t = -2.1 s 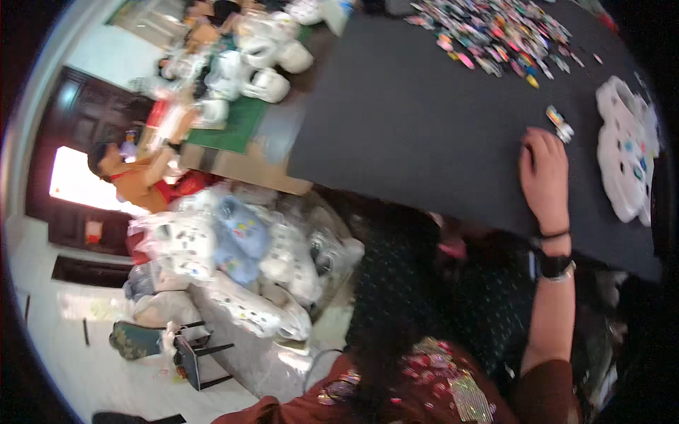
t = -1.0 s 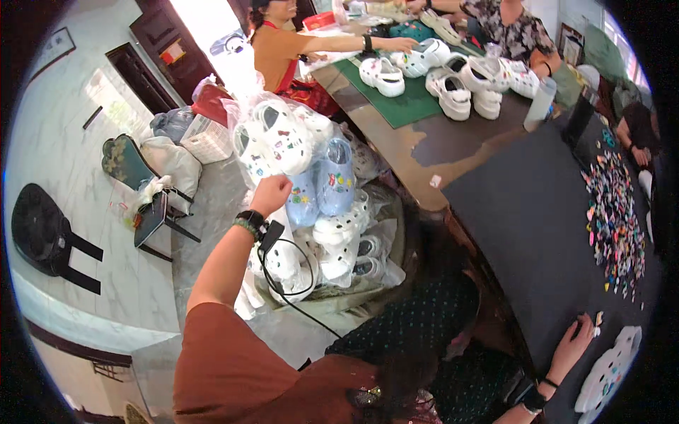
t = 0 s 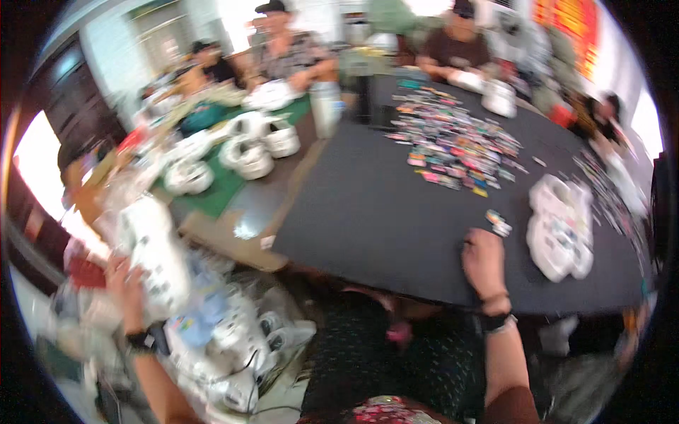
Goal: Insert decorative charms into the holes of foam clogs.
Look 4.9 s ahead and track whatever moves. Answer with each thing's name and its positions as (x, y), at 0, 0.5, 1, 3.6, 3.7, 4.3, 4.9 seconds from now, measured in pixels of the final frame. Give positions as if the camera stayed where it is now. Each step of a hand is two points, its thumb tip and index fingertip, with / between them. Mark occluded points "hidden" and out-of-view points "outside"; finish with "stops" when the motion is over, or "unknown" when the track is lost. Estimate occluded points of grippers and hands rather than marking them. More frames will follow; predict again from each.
bagged pair of white clogs: (151, 249) (481, 297) (504, 357) (613, 219) stops
bagged pair of white clogs: hidden hidden hidden (239, 380) (257, 384) (442, 298) (610, 177)
left hand: (136, 271)/(131, 264) (315, 291)/(337, 286) (393, 335)/(412, 315) (198, 376)/(205, 360) (212, 385)/(222, 367) (432, 353)/(472, 338) (304, 268)/(310, 255)
right hand: (476, 250)/(475, 241) (459, 359)/(520, 233) (485, 390)/(507, 343) (387, 384)/(347, 327) (380, 396)/(335, 339) (528, 343)/(535, 288) (618, 202)/(612, 175)

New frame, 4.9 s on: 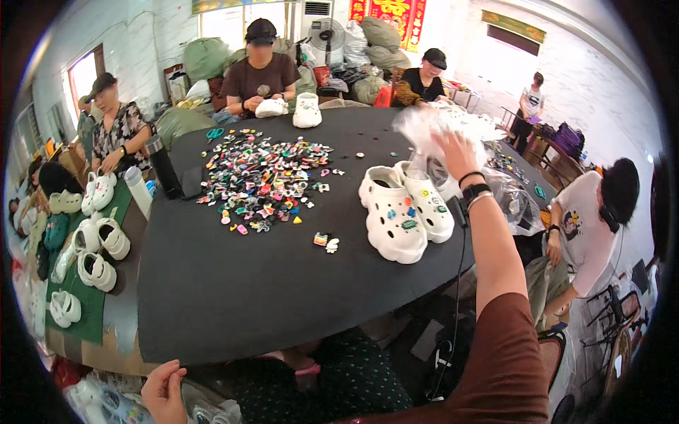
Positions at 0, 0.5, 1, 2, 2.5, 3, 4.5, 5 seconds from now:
bagged pair of white clogs: (435, 132) (447, 130) hidden hidden hidden (447, 160) hidden hidden
bagged pair of white clogs: hidden hidden hidden (93, 410) hidden (222, 383) (443, 127) (453, 118)
left hand: (161, 372)/(159, 359) (152, 374)/(150, 366) (106, 404)/(90, 399) unknown
right hand: (450, 151)/(432, 133) (460, 165)/(456, 157) (291, 236)/(282, 217) (293, 319)/(280, 305) (293, 321)/(270, 306) (291, 343)/(214, 340) (455, 151)/(449, 122) (476, 135)/(475, 120)

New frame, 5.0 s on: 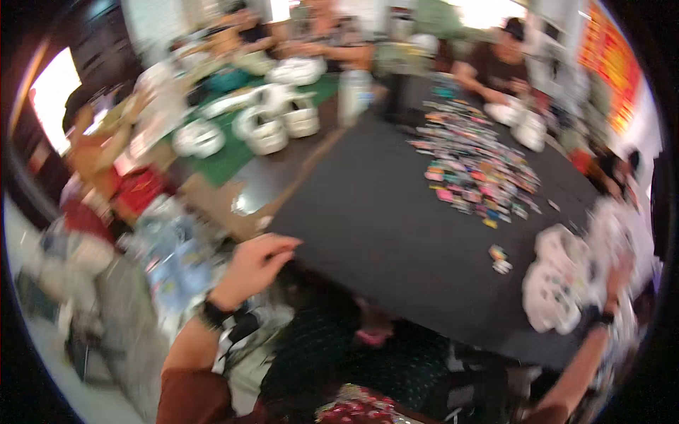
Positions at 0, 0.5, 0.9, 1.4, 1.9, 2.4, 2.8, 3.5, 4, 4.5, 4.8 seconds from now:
bagged pair of white clogs: (615, 233) (604, 225) (594, 219) (581, 211) stops
bagged pair of blue clogs: (178, 270) (178, 270) (159, 270) (168, 254) (304, 185) (404, 253) (383, 251) (371, 246) (538, 214) (625, 265) (624, 274)
left hand: (284, 255)/(291, 243) (173, 242)/(163, 230) (170, 247)/(160, 244) (120, 254)/(120, 252) (206, 163)/(212, 152) (347, 249)/(357, 245) (302, 237)/(306, 209) (293, 218)/(293, 203) (282, 217)/(284, 210) (289, 216)/(292, 211) (285, 220)/(289, 215)

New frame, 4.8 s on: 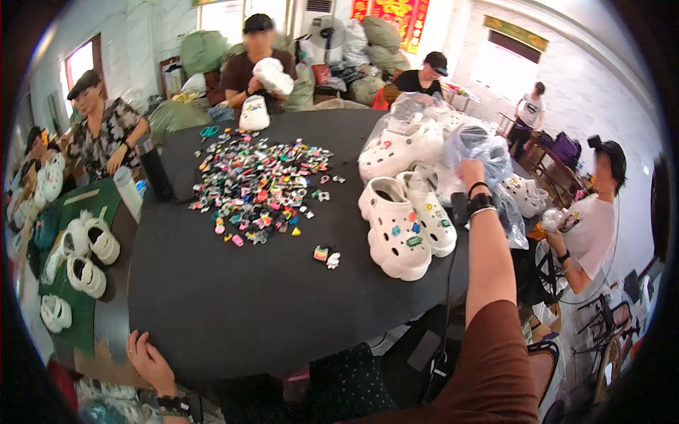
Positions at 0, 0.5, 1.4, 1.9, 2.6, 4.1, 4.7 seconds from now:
bagged pair of blue clogs: (477, 152) (449, 161) stops
white clog with blue charms: (395, 231) (395, 231) (395, 231) (395, 231) (375, 234) (335, 235) (180, 367)
white clog with smiley charm: (431, 214) (431, 214) (431, 214) (431, 214) (407, 225) (379, 215) (187, 279)
left hand: (145, 347)/(145, 340) (145, 347)/(142, 339) (141, 351)/(137, 341) (139, 351)/(136, 341) (140, 353)/(138, 343) (146, 346)/(141, 338) (143, 313)/(138, 299)
right hand: (459, 165)/(460, 168) (356, 210)/(359, 179) (319, 276)/(314, 259) (386, 219)/(391, 193) (384, 218)/(398, 208) (376, 217)/(363, 200) (180, 312)/(170, 310)

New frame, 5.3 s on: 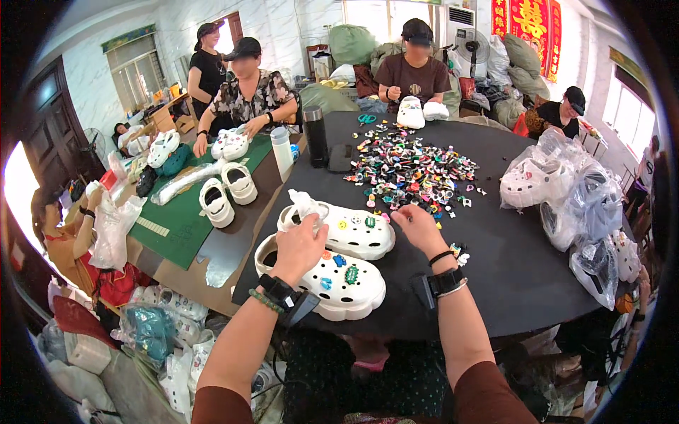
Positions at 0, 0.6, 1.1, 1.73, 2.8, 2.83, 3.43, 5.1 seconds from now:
white clog with blue charms: (329, 281) (329, 281) (329, 281) (329, 281) (329, 281) (329, 281) (329, 281) (310, 278)
left hand: (325, 229)/(315, 220) (330, 228)/(318, 227) (318, 237)/(312, 241) (319, 238)/(311, 238) (294, 224)/(286, 226) (295, 224)/(286, 227) (304, 235)/(295, 236) (313, 228)/(308, 226)
right hand: (393, 214)/(400, 212) (383, 225)/(382, 219) (379, 227)/(378, 219) (378, 226)/(377, 218) (415, 214)/(419, 211) (413, 216)/(419, 212) (407, 231)/(413, 221) (324, 259)/(323, 253)

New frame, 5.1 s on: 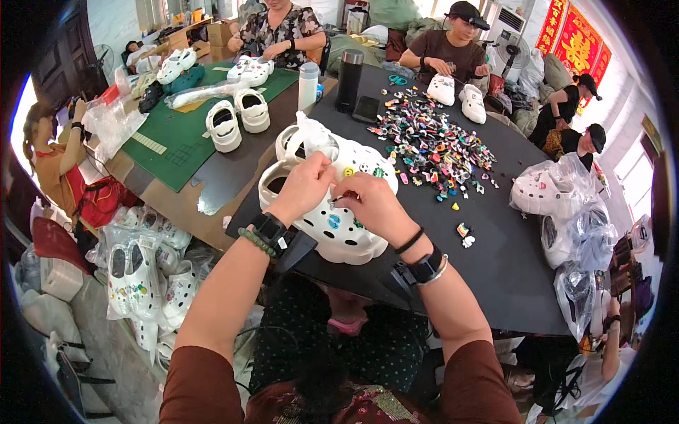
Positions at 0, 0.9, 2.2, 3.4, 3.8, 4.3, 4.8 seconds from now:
left hand: (332, 169)/(326, 167) (331, 185)/(321, 196) (330, 199)/(318, 203) (325, 203)/(299, 202) (326, 163)/(309, 167) (339, 144)/(311, 148) (331, 158)/(314, 165)
right hand: (339, 204)/(340, 198) (337, 202)/(339, 199) (335, 209)/(336, 189) (332, 205)/(333, 188) (393, 182)/(395, 179) (419, 182)/(422, 182) (447, 183)/(450, 183)

